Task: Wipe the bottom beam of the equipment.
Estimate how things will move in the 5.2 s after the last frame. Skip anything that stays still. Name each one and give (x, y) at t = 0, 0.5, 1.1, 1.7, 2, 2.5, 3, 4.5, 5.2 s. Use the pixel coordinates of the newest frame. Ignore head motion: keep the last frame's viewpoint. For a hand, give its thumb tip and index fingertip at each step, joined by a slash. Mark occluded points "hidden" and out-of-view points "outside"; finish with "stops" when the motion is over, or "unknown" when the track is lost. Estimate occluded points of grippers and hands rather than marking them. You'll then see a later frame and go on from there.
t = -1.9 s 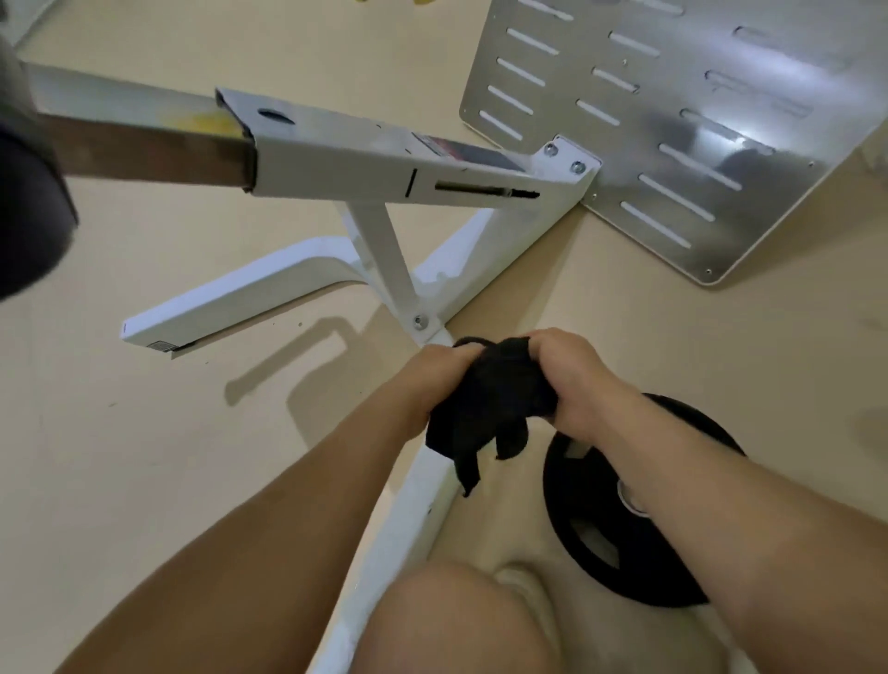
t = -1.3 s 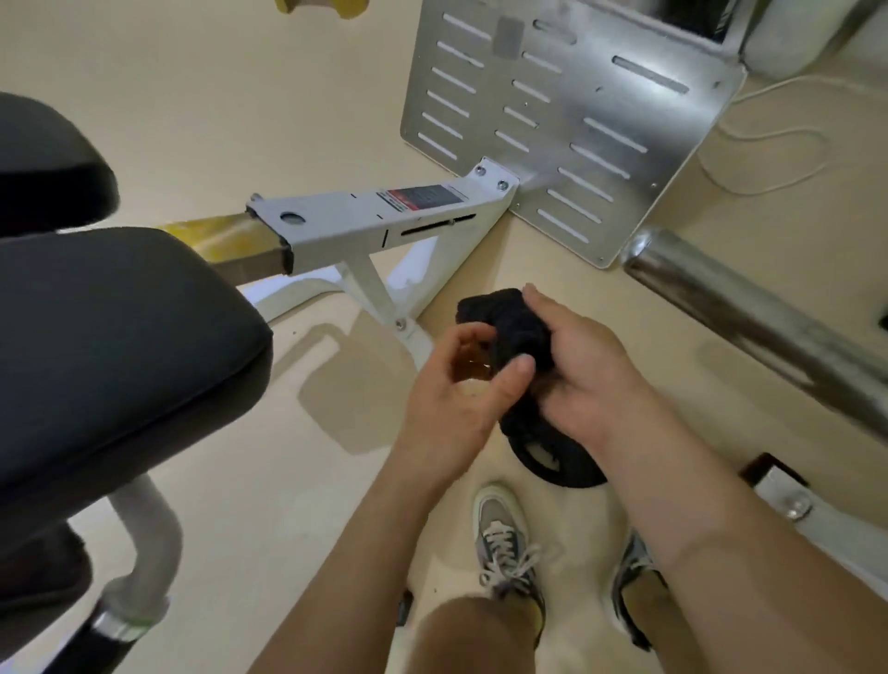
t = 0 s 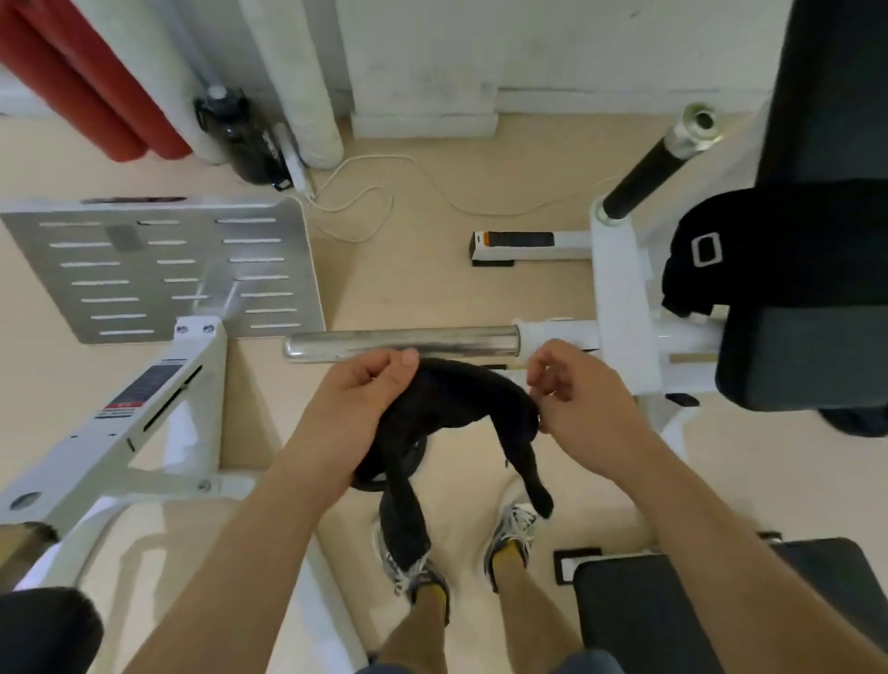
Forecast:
black cloth: (451, 396) (675, 329) (643, 311) (613, 250) (616, 275) (639, 288) (636, 361) (563, 389) (538, 366)
left hand: (427, 354)/(440, 381) (727, 231)/(709, 281) (631, 323)/(631, 314) (613, 280)/(617, 278) (626, 283)/(610, 273) (643, 330)/(639, 279) (626, 385)/(629, 342) (549, 389)/(553, 385) (545, 372)/(565, 330)
right hand: (554, 404)/(535, 392) (710, 340)/(703, 341) (667, 347)/(654, 318) (629, 276)/(648, 250) (628, 311)/(648, 295) (608, 366)/(666, 319) (653, 367)/(666, 333) (567, 397)/(585, 377) (517, 406)/(519, 374)

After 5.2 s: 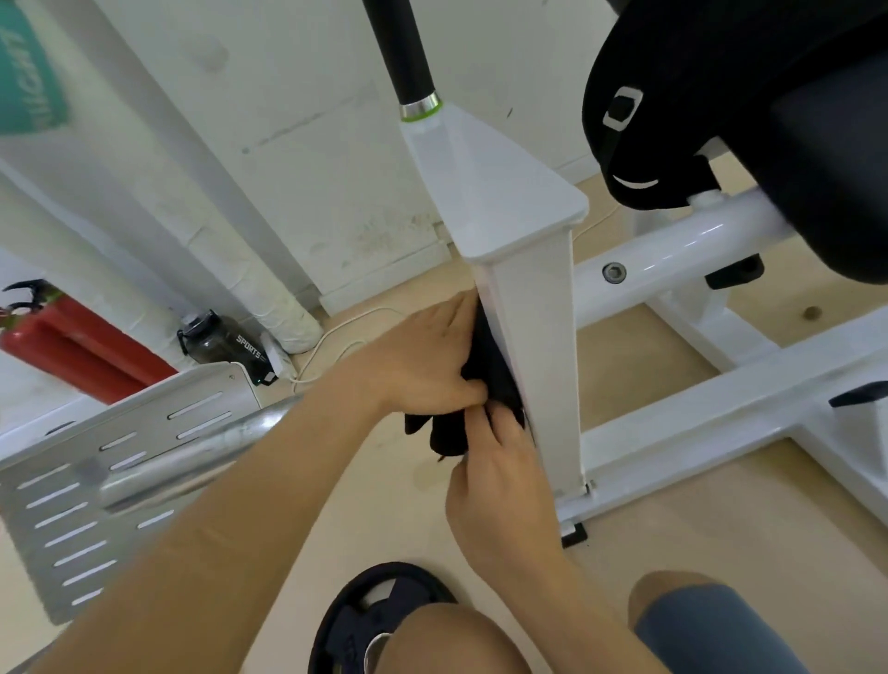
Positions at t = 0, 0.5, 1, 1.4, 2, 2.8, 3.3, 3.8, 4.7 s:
black cloth: (479, 382) (455, 357) (443, 380) (439, 349) (478, 340) (484, 366) (564, 331) (596, 392) (607, 255)
left hand: (492, 385)/(495, 311) (481, 354)/(481, 356) (487, 372)/(478, 354) (487, 337)/(501, 341) (486, 322)/(484, 300) (484, 417)/(511, 360) (517, 410)/(536, 368) (551, 442)/(576, 402) (602, 335)/(605, 271)
right hand: (477, 468)/(457, 409) (452, 446)/(465, 355) (459, 437)/(466, 338) (450, 435)/(470, 352) (454, 396)/(452, 403) (483, 426)/(493, 397) (593, 333)/(599, 300) (574, 403)/(559, 393) (622, 306)/(633, 251)

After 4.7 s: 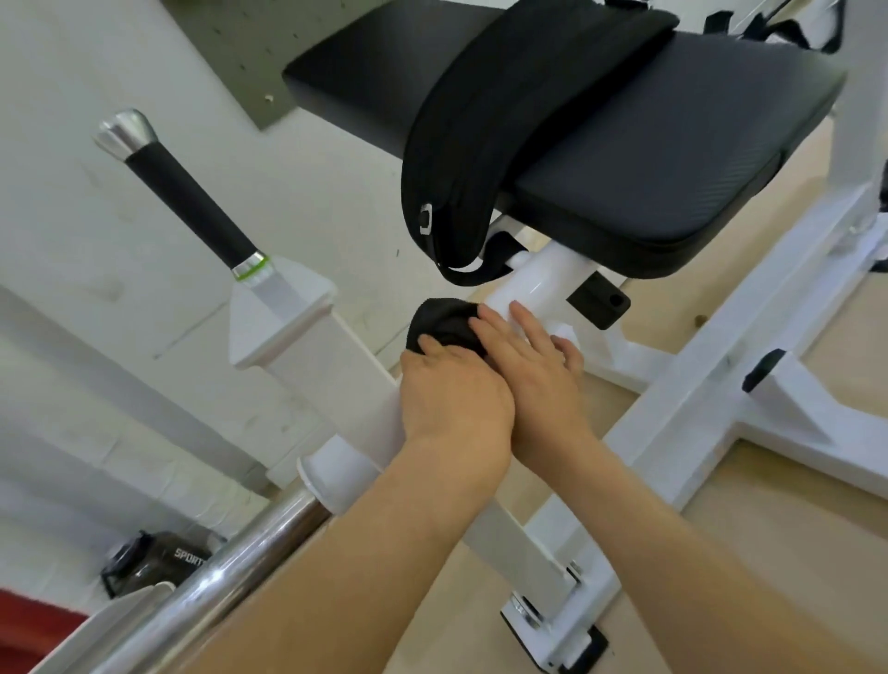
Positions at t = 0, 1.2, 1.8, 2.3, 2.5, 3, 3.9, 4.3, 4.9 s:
black cloth: (447, 325) (507, 294) (545, 529) (548, 492) (580, 475) (643, 499) (579, 511) (611, 449) (597, 450)
left hand: (473, 397)/(454, 339) (516, 336)/(543, 258) (521, 540)/(502, 523) (563, 530)/(560, 466) (597, 536)/(582, 457) (586, 506)/(593, 497) (548, 454)/(544, 418) (627, 478)/(591, 415) (620, 490)/(597, 419)
right hand: (480, 364)/(469, 315) (553, 311)/(553, 302) (513, 432)/(505, 438) (602, 524)/(585, 514) (611, 506)/(617, 490) (620, 452)/(624, 447) (587, 457)/(597, 423) (639, 490)/(624, 447) (629, 479)/(613, 439)

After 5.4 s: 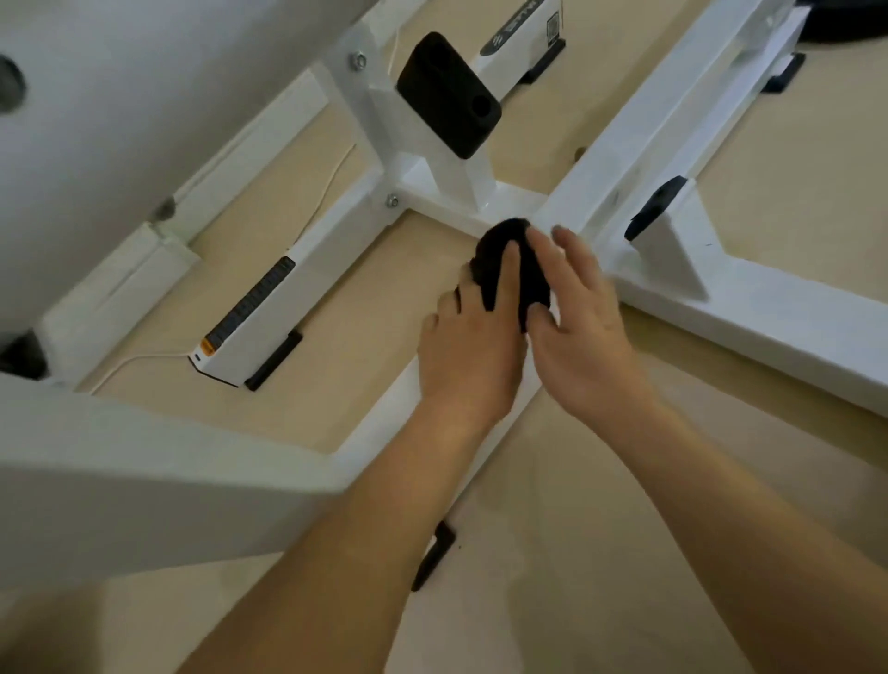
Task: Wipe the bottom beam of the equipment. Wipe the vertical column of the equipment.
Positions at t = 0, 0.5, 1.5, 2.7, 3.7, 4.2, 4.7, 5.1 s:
black cloth: (511, 271) (501, 419) (383, 566) (434, 566) (502, 496) (556, 366) (577, 337) (601, 313)
left hand: (503, 336)/(495, 253) (457, 538)/(485, 478) (370, 582)/(369, 543) (380, 604)/(401, 549) (465, 496)/(473, 475) (540, 392)/(534, 340) (539, 382)/(530, 330) (569, 317)/(557, 274)
right hand: (526, 305)/(519, 229) (541, 397)/(540, 396) (381, 595)/(382, 548) (416, 589)/(407, 506) (498, 535)/(507, 474) (546, 438)/(566, 389) (566, 365)/(587, 335) (568, 360)/(593, 324)

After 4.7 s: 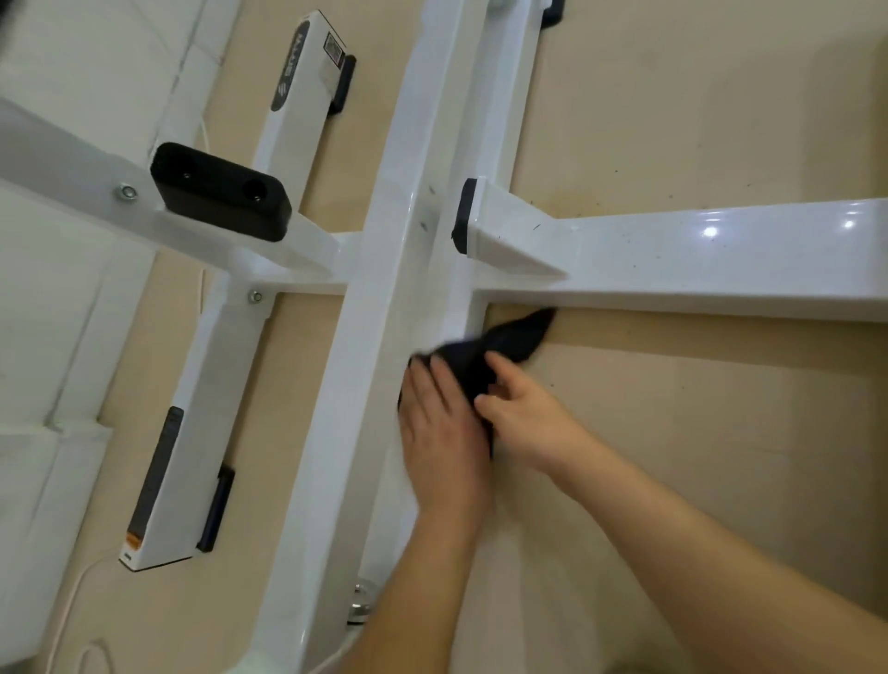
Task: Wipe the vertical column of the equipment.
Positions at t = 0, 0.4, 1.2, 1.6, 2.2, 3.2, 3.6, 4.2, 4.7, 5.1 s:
black cloth: (472, 364) (481, 332) (543, 316) (487, 155) (644, 270) (683, 289) (659, 262) (843, 252) (730, 245) (662, 281)
left hand: (459, 425)/(425, 379) (454, 349)/(425, 310) (532, 300)/(524, 314) (514, 216)/(506, 160) (599, 230)/(642, 225) (700, 314)/(695, 201) (659, 285)/(660, 187) (813, 275)/(884, 188) (714, 311)/(742, 197) (691, 273)/(674, 258)
right hand: (467, 405)/(482, 356) (464, 402)/(478, 346) (562, 279)/(550, 277) (536, 264)/(551, 197) (603, 298)/(638, 210) (700, 244)/(735, 185) (662, 227)/(674, 184) (804, 287)/outside (776, 251)/(806, 170) (719, 306)/(693, 218)

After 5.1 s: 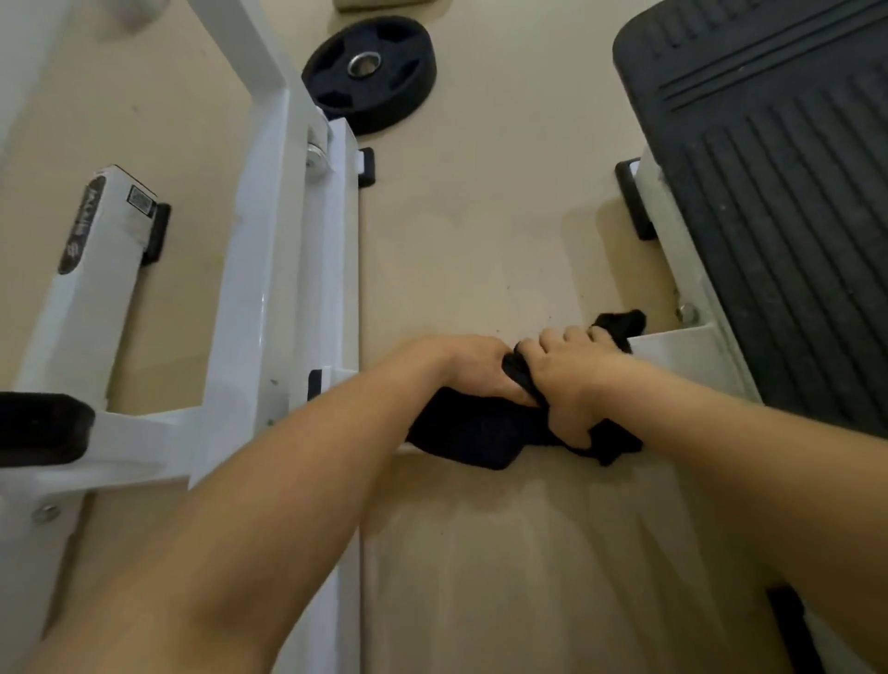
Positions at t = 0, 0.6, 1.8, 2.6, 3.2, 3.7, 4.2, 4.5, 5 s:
black cloth: (511, 414) (609, 375) (271, 458) (257, 473) outside (250, 399) (236, 370) (227, 449) (270, 570)
left hand: (530, 408)/(514, 387) (585, 396)/(587, 340) (265, 471)/(221, 397) (272, 528)/(214, 451) (122, 624)/(140, 596) (287, 444)/(189, 412) (289, 428)/(228, 431) (211, 492)/(212, 467) (122, 552)/(13, 507)
right hand: (558, 435)/(519, 355) (616, 426)/(636, 352) (288, 505)/(227, 465) (248, 579)/(251, 477) (226, 452)/(213, 438) (343, 519)/(302, 452) (283, 441)/(256, 356) (188, 497)/(231, 425) (371, 557)/(347, 512)

